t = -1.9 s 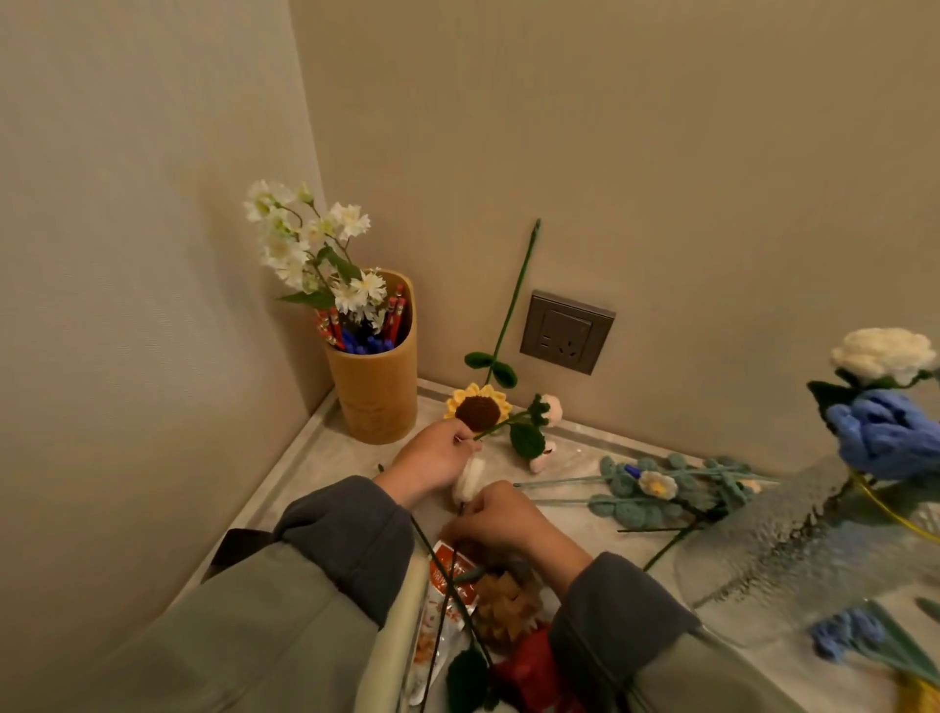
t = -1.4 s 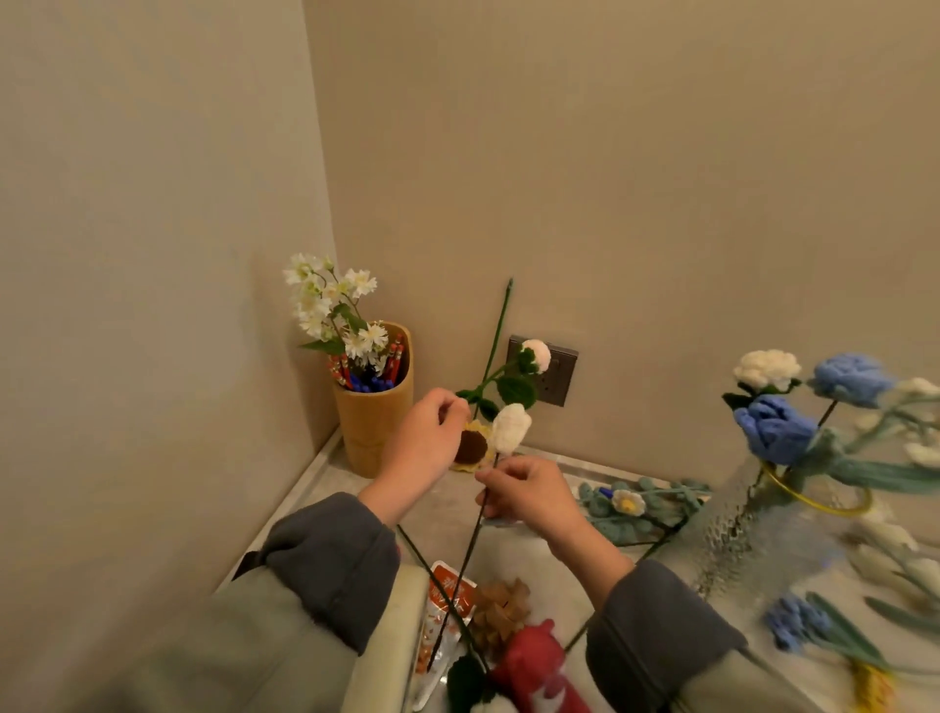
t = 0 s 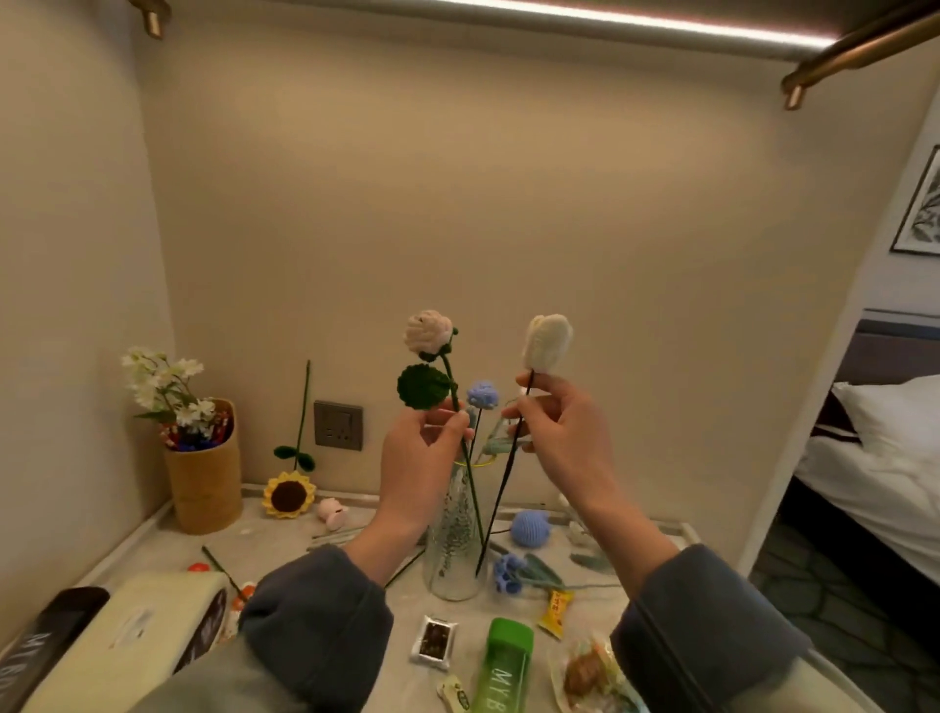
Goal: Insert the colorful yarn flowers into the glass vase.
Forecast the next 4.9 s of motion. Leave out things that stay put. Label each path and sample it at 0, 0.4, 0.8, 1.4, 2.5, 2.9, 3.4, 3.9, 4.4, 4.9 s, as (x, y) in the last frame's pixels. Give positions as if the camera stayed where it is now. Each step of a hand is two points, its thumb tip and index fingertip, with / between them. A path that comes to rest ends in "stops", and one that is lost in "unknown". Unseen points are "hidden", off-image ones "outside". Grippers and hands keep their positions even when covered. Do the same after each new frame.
pink yarn rose: (432, 353) (447, 318) (441, 281) (433, 294) (448, 436) stops
white yarn tulip: (545, 350) (565, 309) (557, 280) (541, 289) (511, 405) stops
blue and white yarn rose: (271, 672) (271, 672) (271, 672) (271, 672) (271, 672) (271, 672) (271, 672) (271, 645) (308, 555) (356, 443)
left hand: (463, 410)/(460, 408) (464, 366)/(462, 366) (458, 338)/(456, 337) (450, 348)/(449, 350) (413, 513)/(410, 490) (308, 596)/(314, 566) (253, 598)/(275, 582) (255, 612)/(270, 605) (281, 568)/(294, 554) (315, 471)/(319, 471)
right hand: (521, 393)/(513, 378) (538, 346)/(536, 339) (532, 318)/(529, 308) (522, 326)/(519, 316) (474, 478)/(481, 470) (372, 576)/(369, 563) (267, 630)/(255, 618) (263, 665)/(278, 650) (290, 521)/(298, 548) (390, 466)/(375, 470)

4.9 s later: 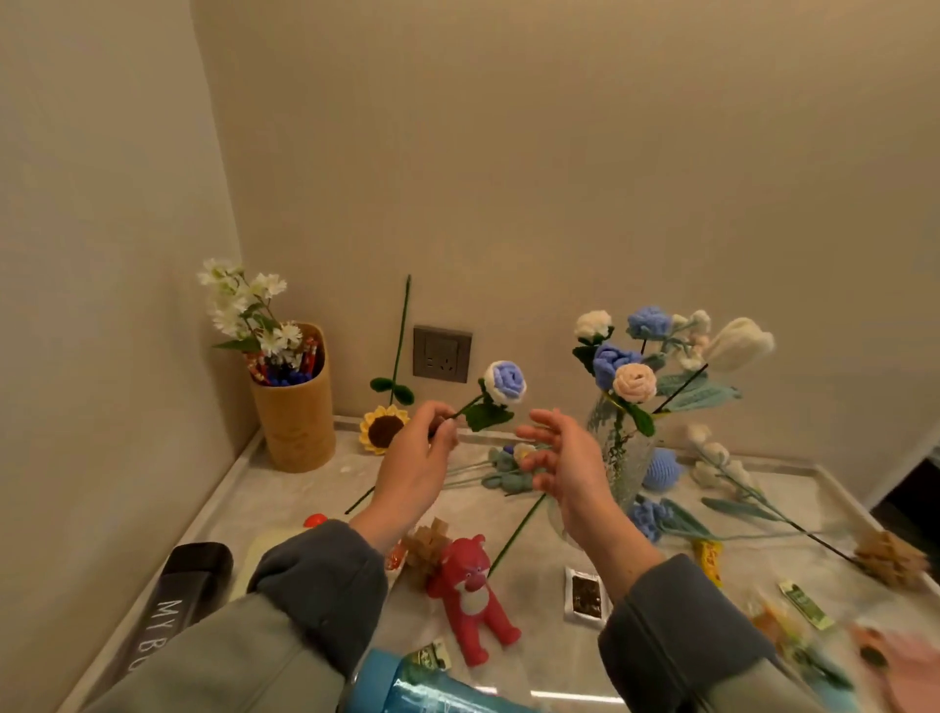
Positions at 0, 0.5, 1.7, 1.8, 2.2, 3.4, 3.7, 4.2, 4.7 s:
blue and white yarn rose: (501, 387) (486, 378) (502, 378) (497, 366) (415, 299) (382, 259) (484, 254) (718, 262) (916, 175)
blue-capped pen: (506, 450) (506, 450) (495, 430) (491, 409) (419, 358) hidden hidden hidden hidden
left hand: (454, 421)/(463, 421) (461, 414)/(456, 423) (473, 409)/(472, 428) (466, 399)/(467, 421) (386, 360)/(405, 359) (357, 329)/(383, 326) (449, 327)/(477, 342) (653, 397)/(668, 407) (648, 403)/(663, 369)
right hand: (546, 415)/(522, 419) (506, 450)/(501, 447) (485, 432)/(485, 424) (479, 410)/(480, 402) (426, 341)/(421, 332) (357, 322)/(339, 330) (444, 319)/(435, 321) (659, 339)/(652, 342) (792, 248)/(805, 238)

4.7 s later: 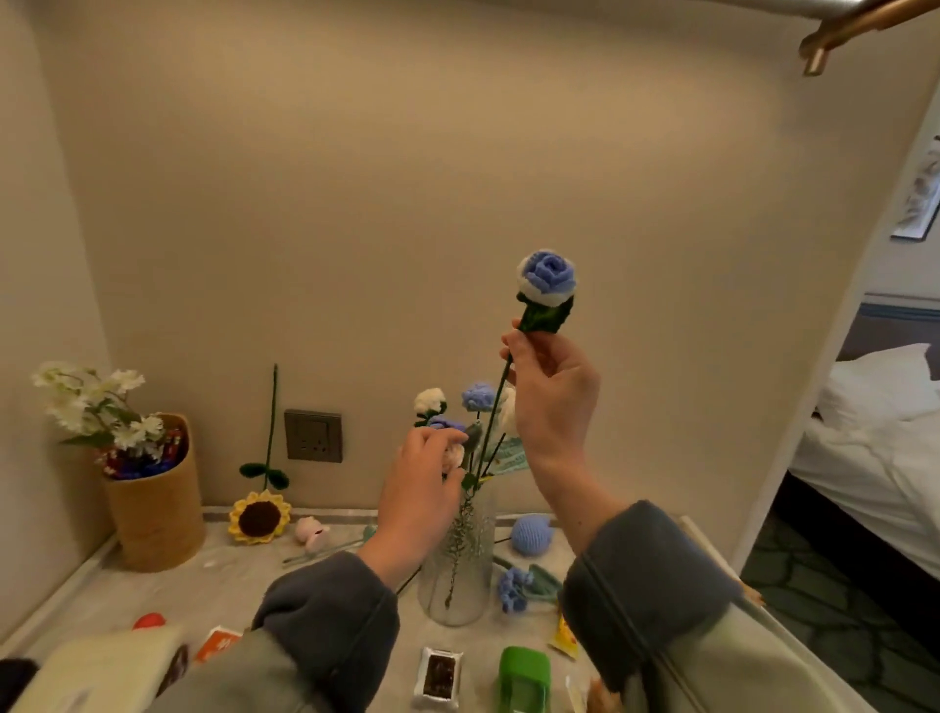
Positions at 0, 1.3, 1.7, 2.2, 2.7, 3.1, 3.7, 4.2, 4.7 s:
blue and white yarn rose: (545, 284) (503, 457) stops
blue yarn flower cluster: (515, 590) (515, 590) (515, 590) (514, 586) (513, 582) (536, 457) (562, 376) (549, 443) (576, 427)
blue yarn tulip: (532, 535) (532, 535) (532, 535) (532, 535) (532, 535) (532, 535) (532, 535) (531, 533) (572, 489)
left hand: (463, 467)/(471, 435) (455, 499)/(413, 440) (479, 555)/(463, 545) (551, 591)/(546, 568) (568, 601)/(570, 620) (587, 510)/(595, 515) (564, 443)/(577, 449) (524, 490)/(528, 503) (543, 471)/(555, 481)
right hand: (512, 333)/(510, 326) (484, 486)/(496, 477) (504, 537)/(508, 517) (598, 577)/(590, 559) (589, 589)/(578, 592) (597, 519)/(590, 522) (568, 487)/(553, 486) (536, 547)/(522, 522) (561, 503)/(566, 482)

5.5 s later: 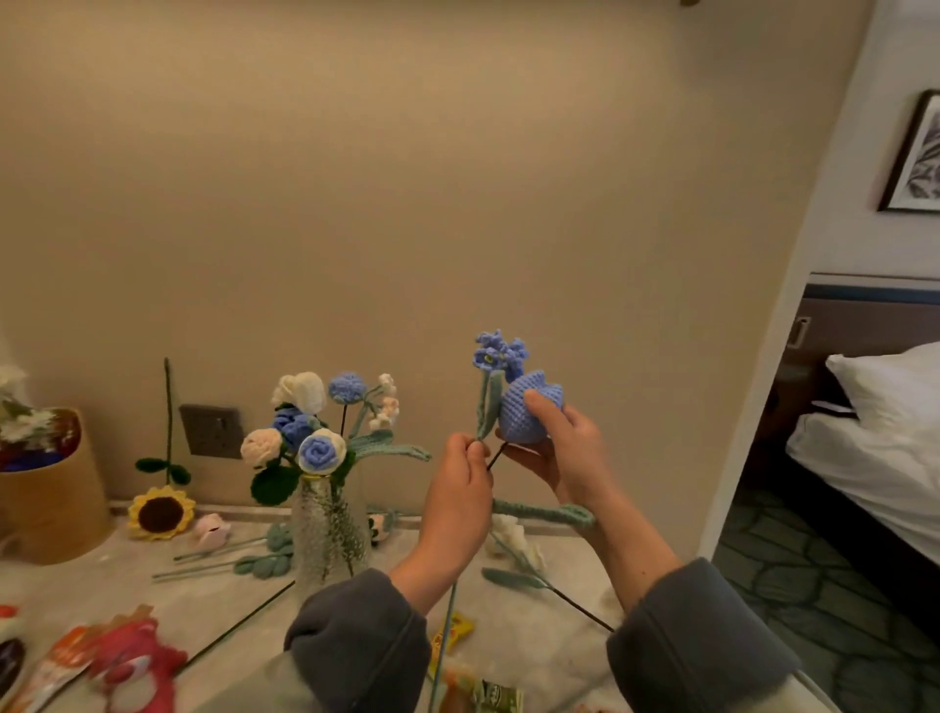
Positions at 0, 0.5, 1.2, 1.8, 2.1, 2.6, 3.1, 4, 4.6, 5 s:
blue yarn flower cluster: (499, 356) (403, 320) (258, 174) (233, 100) (289, 212) (317, 325) (362, 405) stops
blue yarn tulip: (529, 409) (456, 368) (429, 241) (404, 209) (382, 257) (366, 329) (350, 368) stops
green yarn eucalyptus sprig: (261, 566) (261, 566) (261, 566) (261, 566) (261, 566) (261, 566) (261, 566) (261, 566) (261, 566) (284, 565)
left hand: (475, 438)/(486, 458) (418, 415)/(428, 420) (301, 297)/(317, 306) (271, 226)/(286, 232) (304, 298)/(314, 302) (334, 382)/(322, 383) (320, 401)/(326, 396) (192, 524)/(196, 507) (228, 552)/(234, 533) (257, 555)/(273, 526)
right hand: (524, 397)/(516, 401) (432, 460)/(424, 432) (401, 315)/(403, 312) (382, 272)/(384, 269) (365, 311)/(366, 306) (351, 382)/(368, 379) (397, 411)/(392, 405) (280, 561)/(259, 558) (241, 595)/(246, 612) (260, 590)/(285, 586)

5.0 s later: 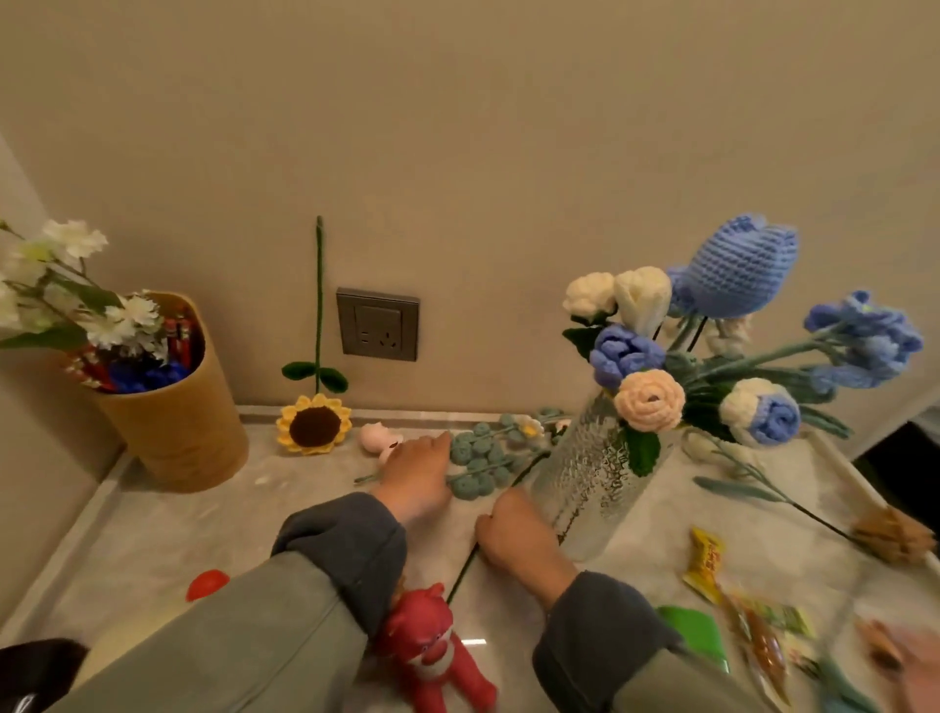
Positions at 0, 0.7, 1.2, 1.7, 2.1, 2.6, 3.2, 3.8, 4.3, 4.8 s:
pink yarn rose: (555, 438) (540, 373) (512, 214) outside outside outside (728, 317) outside stops
white and yellow yarn daisy: (530, 429) (521, 333) (445, 295) (611, 137) (712, 91) (658, 94) (671, 76) (885, 57) outside hidden
green yarn eucalyptus sprig: (480, 479) (467, 406) (429, 359) (609, 340) (661, 291) (624, 274) (625, 297) (673, 421) (644, 483) (774, 199)
green yarn eucalyptus sprig: (479, 444) (465, 396) (393, 338) (509, 328) (571, 274) (532, 260) (503, 276) (427, 398) (440, 496) (568, 170)
left hand: (454, 473)/(452, 435) (443, 420)/(433, 413) (403, 401)/(397, 409) (604, 424)/(640, 472) (659, 387)/(650, 356) (610, 367)/(623, 361) (600, 394)/(626, 433) (577, 548)/(621, 650) (564, 603)/outside (714, 360)/(709, 335)
right hand: (481, 515)/(494, 504) (481, 437)/(467, 454) (498, 433)/(495, 477) (788, 433)/(795, 445) (835, 312)/(821, 327) (749, 284)/(748, 301) (708, 358)/(768, 263) (833, 352)/(769, 277) outside unknown

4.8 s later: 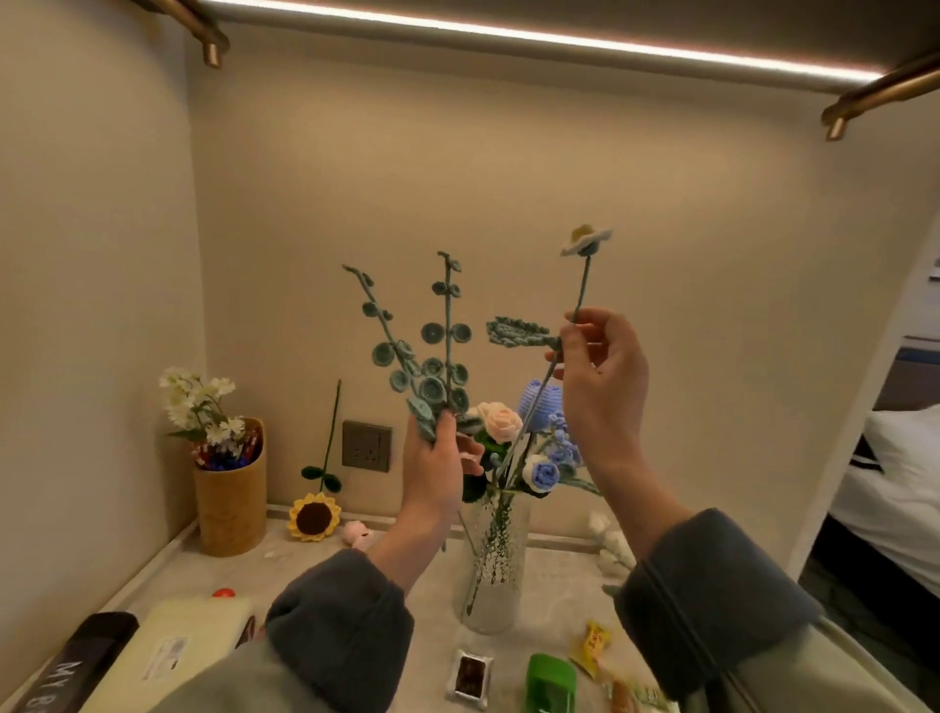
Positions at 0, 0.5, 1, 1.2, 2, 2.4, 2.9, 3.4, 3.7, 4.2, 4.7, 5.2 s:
white and yellow yarn daisy: (586, 244) (562, 259) (524, 366) (525, 378) hidden hidden (549, 404) (549, 404) (549, 404) (549, 404) (549, 404) hidden
green yarn eucalyptus sprig: (448, 360) (497, 370) (467, 371) (458, 366) (523, 382) (538, 386) (616, 286) (552, 308) (545, 364) (540, 398) (470, 405) (470, 405)
green yarn eucalyptus sprig: (395, 353) (460, 360) (428, 362) (413, 360) (458, 370) (459, 370) (437, 302) (441, 248) (454, 273) (462, 297) (487, 285) (525, 382)
left hand: (445, 411)/(454, 407) (483, 413)/(492, 413) (456, 409)/(465, 413) (447, 408)/(457, 424) (482, 429)/(498, 438) (495, 431)/(500, 429) (480, 354)/(476, 358) (451, 301)/(459, 300) (470, 318)/(477, 313) (469, 342)/(476, 348) (490, 323)/(503, 336) (467, 405)/(472, 394)
right hand: (570, 324)/(569, 317) (559, 319)/(557, 316) (523, 408)/(525, 414) (527, 412)/(532, 423) (519, 371)/(511, 369) (530, 391)/(531, 389) (616, 287)/(613, 285) (547, 313)/(547, 312) (535, 360)/(536, 370) (521, 398)/(541, 390) (500, 308)/(491, 298) (515, 399)/(508, 408)

